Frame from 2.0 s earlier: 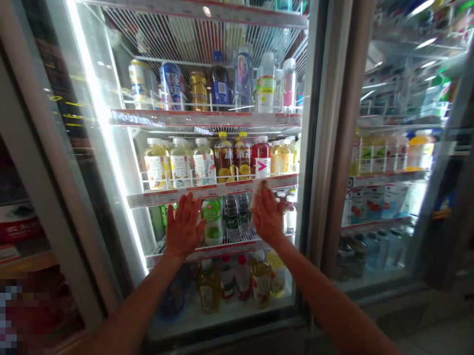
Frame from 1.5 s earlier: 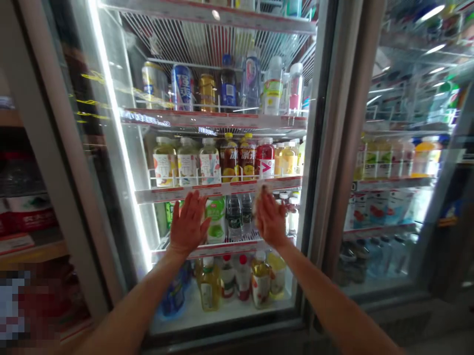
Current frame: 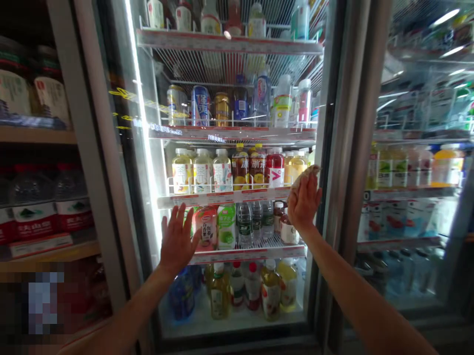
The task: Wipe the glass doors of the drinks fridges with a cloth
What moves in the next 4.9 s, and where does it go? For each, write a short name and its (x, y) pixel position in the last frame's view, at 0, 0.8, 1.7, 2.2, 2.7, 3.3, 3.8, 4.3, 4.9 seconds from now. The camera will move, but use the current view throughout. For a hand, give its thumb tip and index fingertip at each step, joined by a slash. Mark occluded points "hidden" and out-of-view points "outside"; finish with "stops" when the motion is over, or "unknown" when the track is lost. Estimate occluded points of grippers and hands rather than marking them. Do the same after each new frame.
small beige cleaning cloth: (305, 180) (270, 180) (242, 174) (244, 166) (242, 166) (273, 152) (272, 150) (252, 146) (169, 180)
left hand: (200, 227)/(192, 208) (208, 198)/(196, 177) (206, 199)/(196, 178) (203, 200)/(194, 179) (192, 195)/(176, 173) (190, 200)/(177, 178) (191, 200)/(177, 177) (183, 196)/(166, 174) (148, 212)/(138, 191)
right hand: (289, 194)/(301, 176) (269, 198)/(265, 181) (243, 195)/(238, 178) (246, 187)/(240, 170) (244, 186)/(240, 170) (261, 171)/(266, 149) (256, 170)/(259, 150) (240, 168)/(241, 149) (179, 201)/(161, 187)

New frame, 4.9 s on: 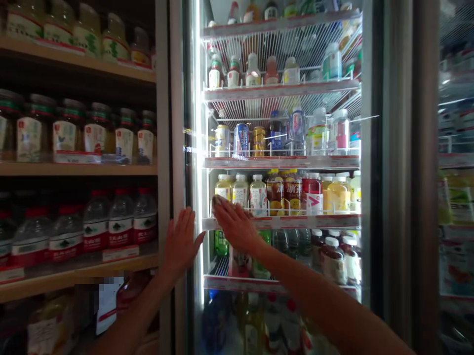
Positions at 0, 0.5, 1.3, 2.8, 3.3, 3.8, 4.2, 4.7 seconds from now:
small beige cleaning cloth: (220, 204) (198, 248) (280, 241) (369, 219) (354, 182) (312, 174) (308, 172) (297, 182)
left hand: (202, 232)/(195, 212) (185, 245)/(178, 222) (245, 261)/(242, 239) (264, 246)/(263, 225) (254, 227)/(249, 206) (243, 218)/(239, 197) unknown
right hand: (226, 224)/(214, 210) (211, 261)/(193, 250) (287, 262)/(274, 247) (353, 239)/(366, 223) (337, 205)/(349, 185) (305, 197)/(305, 178) (302, 195)/(302, 175) (296, 200)/(294, 181)

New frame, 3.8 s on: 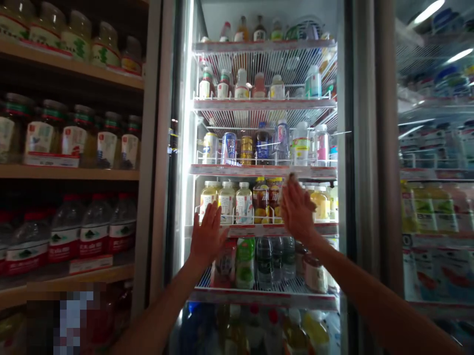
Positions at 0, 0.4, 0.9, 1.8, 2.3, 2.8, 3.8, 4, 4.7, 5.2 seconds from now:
small beige cleaning cloth: (291, 184) (287, 182) (277, 191) (251, 188) (272, 198) (244, 180) (229, 174) (202, 172) (242, 189) (227, 176)
right hand: (284, 206)/(284, 187) (282, 204)/(281, 185) (276, 208)/(273, 191) (249, 214)/(246, 191) (285, 208)/(286, 185) (300, 199)/(302, 181) (301, 198)/(302, 179) (301, 199)/(301, 180) (301, 199)/(302, 181) (304, 199)/(307, 182)

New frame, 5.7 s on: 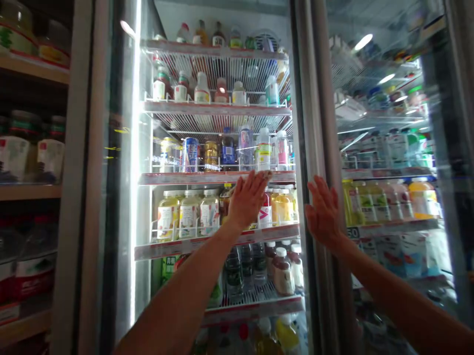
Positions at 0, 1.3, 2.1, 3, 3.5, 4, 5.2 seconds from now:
small beige cleaning cloth: (262, 179) (191, 208) (178, 218) (196, 249) (259, 238) (309, 268) (141, 159)
left hand: (265, 200)/(268, 183) (196, 230)/(198, 212) (184, 237)/(182, 218) (186, 262)/(194, 246) (247, 245)/(260, 232) (294, 271)/(312, 261) (160, 175)/(152, 161)
right hand: (308, 206)/(312, 184) (254, 216)/(247, 198) (257, 224)/(252, 207) (258, 240)/(250, 223) (293, 235)/(291, 215) (400, 222)/(435, 190) (261, 208)/(257, 189)

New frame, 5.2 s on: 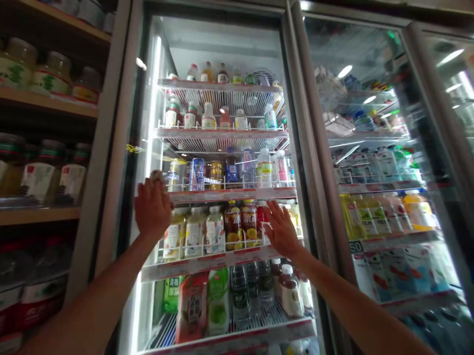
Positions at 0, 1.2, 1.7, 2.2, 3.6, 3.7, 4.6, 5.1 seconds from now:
small beige cleaning cloth: (156, 181) (247, 199) (275, 190) (268, 185) (299, 236) (297, 212) (264, 266) (286, 242)
left hand: (173, 195)/(165, 182) (243, 206)/(240, 201) (237, 213)/(237, 204) unknown
right hand: (266, 224)/(262, 206) (242, 208)/(245, 193) (273, 205)/(279, 185) (272, 206)/(264, 189) (296, 250)/(296, 232) (297, 233)/(297, 215) (278, 283)/(261, 263) (290, 269)/(282, 243)

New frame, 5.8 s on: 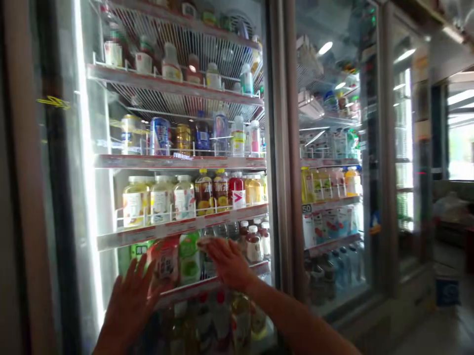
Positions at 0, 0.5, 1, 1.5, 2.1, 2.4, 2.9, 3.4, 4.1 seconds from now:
small beige cleaning cloth: (207, 244) (169, 270) (99, 255) (137, 254) (209, 266) (241, 228) (270, 251) (250, 247) (218, 240)
left hand: (159, 288)/(159, 265) (120, 303)/(118, 275) outside/(31, 323) (54, 349)/(59, 313) (171, 286)/(175, 261) (184, 276)/(186, 252) (172, 281)/(173, 256) (134, 294)/(128, 269) (124, 297)/(121, 272)
right hand: (219, 260)/(209, 244) (184, 279)/(166, 265) (120, 288)/(88, 273) (155, 292)/(134, 276) (221, 274)/(206, 260) (242, 255)/(236, 236) (265, 261)/(267, 245) unknown

